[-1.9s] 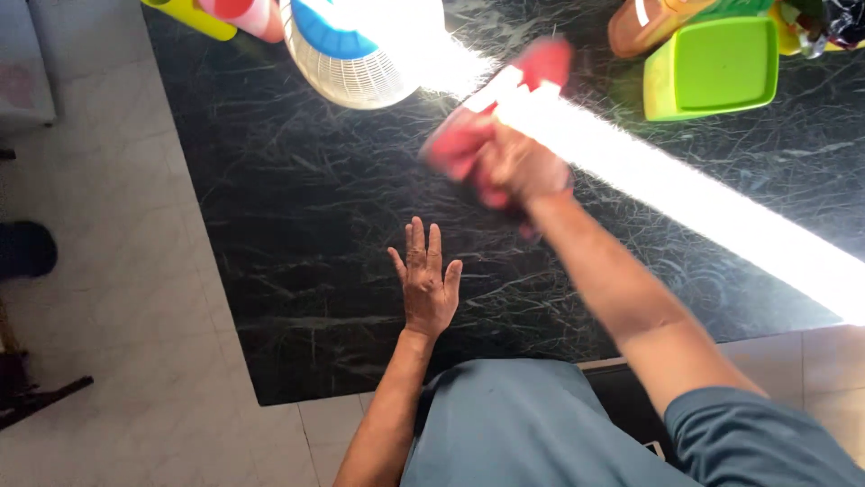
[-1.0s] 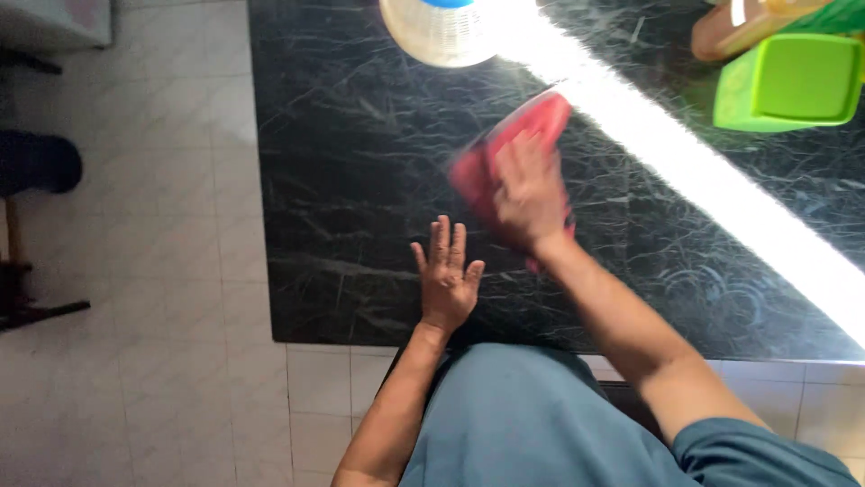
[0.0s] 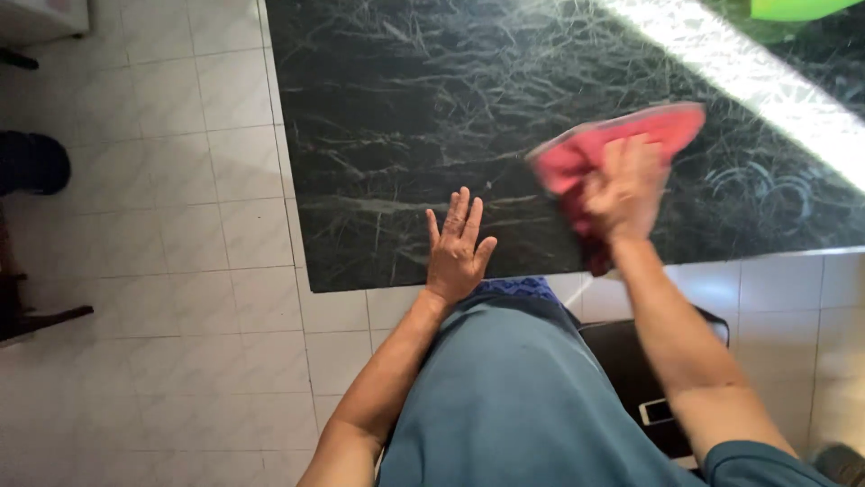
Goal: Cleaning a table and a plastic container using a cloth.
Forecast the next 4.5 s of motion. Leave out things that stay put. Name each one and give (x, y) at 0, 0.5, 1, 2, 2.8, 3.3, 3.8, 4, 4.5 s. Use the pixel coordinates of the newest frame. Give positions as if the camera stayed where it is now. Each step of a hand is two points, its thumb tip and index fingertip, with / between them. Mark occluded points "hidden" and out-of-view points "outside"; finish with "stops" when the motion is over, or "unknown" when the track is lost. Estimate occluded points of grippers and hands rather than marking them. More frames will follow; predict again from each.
red cleaning cloth: (605, 162) (478, 205) (500, 202) (590, 179) (591, 161) (551, 174) (441, 207) (492, 182) (436, 210)
left hand: (494, 242)/(477, 202) (486, 242)/(470, 202) (483, 238)/(465, 200) (506, 242)/(495, 201) (480, 241)/(463, 202) (468, 236)/(450, 197) (449, 239)/(429, 201) (445, 240)/(427, 201) (441, 244)/(423, 203)
right hand: (584, 181)/(604, 147) (475, 246)/(467, 208) (481, 241)/(478, 200) (565, 199)/(582, 163) (560, 175)/(593, 140) (536, 199)/(543, 158) (440, 238)/(432, 200) (483, 202)/(489, 167) (435, 236)/(428, 197)

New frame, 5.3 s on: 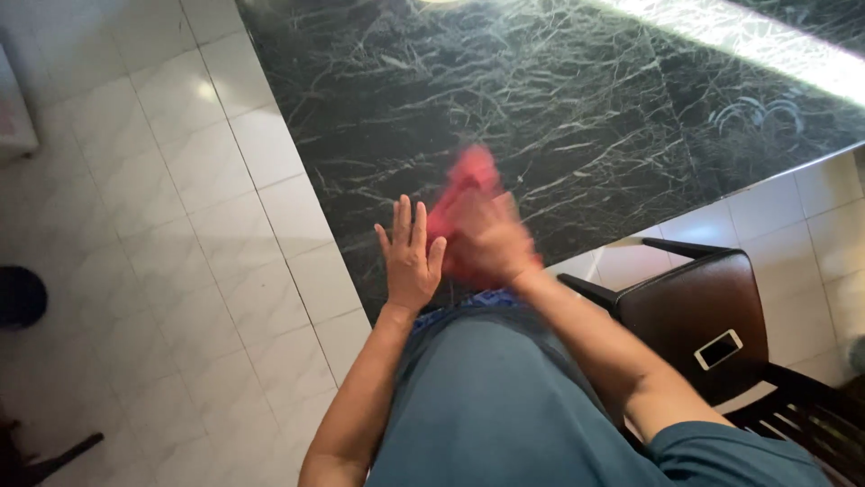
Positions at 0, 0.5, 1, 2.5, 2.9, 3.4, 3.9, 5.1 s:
red cleaning cloth: (470, 214) (433, 242) (551, 168) (463, 208) (540, 173) (455, 205) (379, 200) (385, 184)
left hand: (443, 241)/(419, 205) (450, 241)/(427, 206) (451, 241)/(428, 208) (460, 241)/(442, 202) (457, 243)/(440, 207) (496, 238)/(470, 196) (429, 203)/(395, 175) (434, 181)/(396, 156)
right hand: (467, 238)/(458, 206) (440, 267)/(428, 231) (526, 190)/(550, 157) (456, 246)/(452, 211) (518, 184)/(533, 151) (482, 211)/(477, 188) (521, 202)/(524, 172) (520, 194)/(515, 164)

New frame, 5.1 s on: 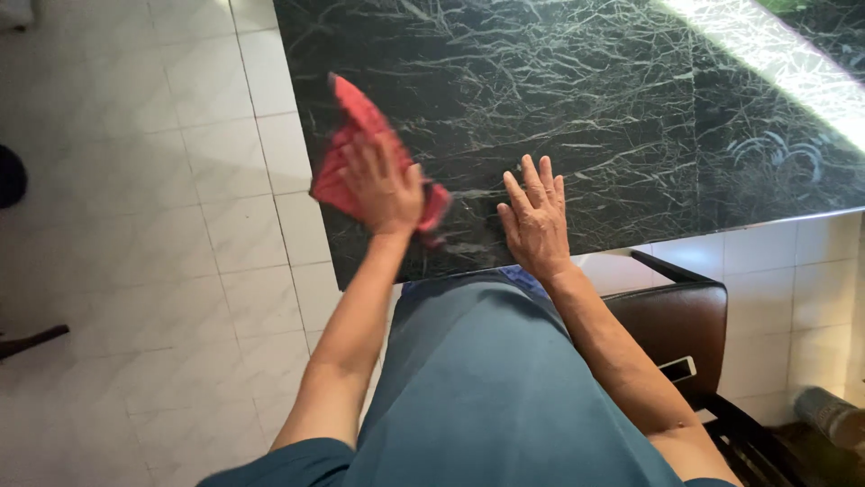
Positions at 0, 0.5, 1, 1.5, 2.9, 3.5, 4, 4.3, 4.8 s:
red cleaning cloth: (370, 160) (372, 175) (536, 198) (356, 205) (408, 179) (340, 192) (359, 228) stops
left hand: (422, 169)/(389, 133) (419, 187)/(393, 152) (556, 224)/(541, 177) (394, 185)/(354, 172) (440, 189)/(414, 148) (386, 192)/(349, 156) (390, 222)/(352, 191) (396, 223)/(366, 190) (402, 230)/(367, 200)
right hand: (502, 208)/(506, 175) (519, 210)/(523, 176) (528, 213)/(527, 178) (522, 216)/(518, 179) (442, 215)/(435, 176) (436, 211)/(432, 172) (405, 228)/(393, 189) (409, 232)/(397, 194) (417, 237)/(405, 196)

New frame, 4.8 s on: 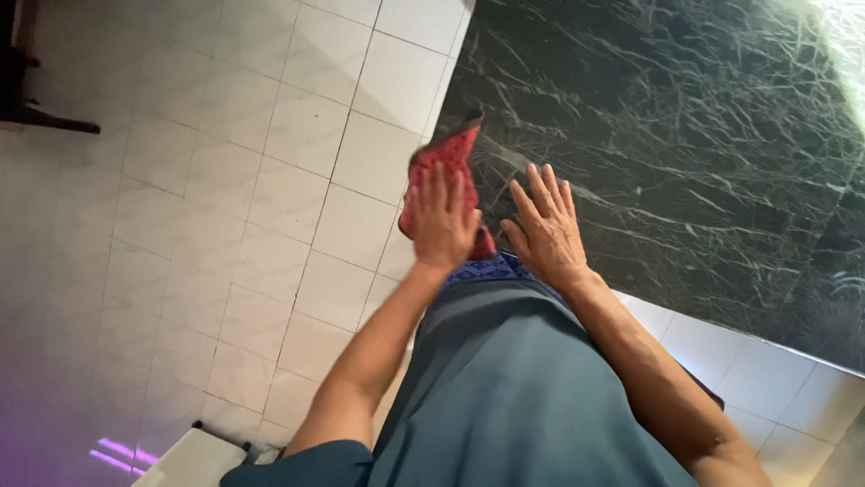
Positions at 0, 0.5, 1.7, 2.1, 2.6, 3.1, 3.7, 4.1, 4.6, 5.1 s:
red cleaning cloth: (443, 192) (425, 168) (458, 176) (487, 167) (550, 142) (519, 133) (450, 187) (506, 183) (483, 149) (400, 172)
left hand: (485, 212)/(467, 169) (468, 186)/(452, 146) (506, 192)/(492, 152) (520, 187)/(522, 143) (562, 156)/(564, 108) (551, 156)/(545, 106) (486, 199)/(468, 154) (521, 219)/(530, 176) (522, 175)/(509, 130) (451, 172)/(416, 139)
right hand: (505, 226)/(513, 182) (523, 228)/(536, 186) (534, 228)/(535, 192) (527, 215)/(526, 179) (535, 209)/(541, 171) (536, 210)/(541, 172) (526, 216)/(532, 176) (507, 225)/(505, 189) (523, 226)/(526, 185) (528, 226)/(532, 188)

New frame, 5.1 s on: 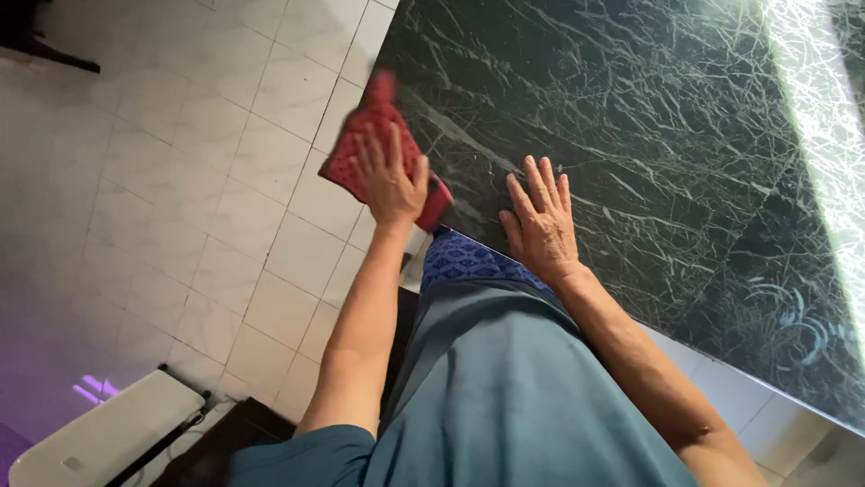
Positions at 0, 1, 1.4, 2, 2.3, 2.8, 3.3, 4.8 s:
red cleaning cloth: (381, 156) (471, 172) (447, 129) (485, 113) (480, 68) (489, 75) (553, 182) (521, 158)
left hand: (432, 158)/(399, 123) (512, 200)/(498, 154) (494, 151)/(484, 101) (519, 141)/(520, 89) (524, 89)/(518, 34) (535, 110)/(527, 51) (565, 216)/(589, 170) (542, 190)/(559, 142)
right hand: (504, 216)/(509, 178) (506, 215)/(513, 176) (509, 211)/(519, 172) (512, 201)/(523, 163) (520, 199)/(536, 162) (524, 194)/(541, 158) (539, 192)/(558, 155) (521, 192)/(536, 151)

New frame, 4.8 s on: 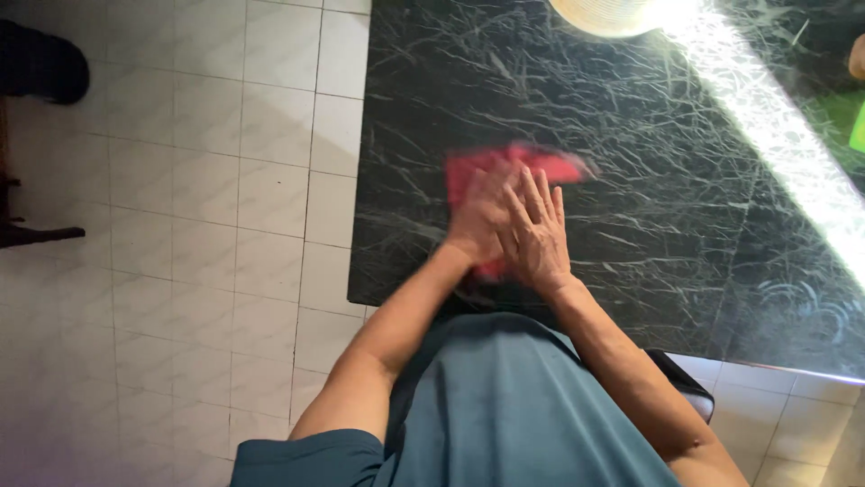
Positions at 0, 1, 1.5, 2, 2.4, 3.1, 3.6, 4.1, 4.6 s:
red cleaning cloth: (493, 192) (416, 130) (393, 191) (404, 223) (427, 137) (409, 168) (384, 231) (432, 182) (443, 169)
left hand: (520, 217)/(525, 171) (460, 146)/(437, 100) (424, 202)/(392, 167) (453, 231)/(426, 196) (472, 148)/(456, 109) (447, 186)/(423, 145) (432, 231)/(398, 202) (467, 204)/(454, 159) (474, 186)/(464, 147)
right hand: (499, 226)/(504, 186) (487, 230)/(492, 193) (444, 241)/(435, 207) (450, 240)/(440, 205) (456, 194)/(448, 158) (441, 198)/(432, 164) (431, 230)/(421, 193) (444, 206)/(435, 173) (458, 190)/(458, 153)

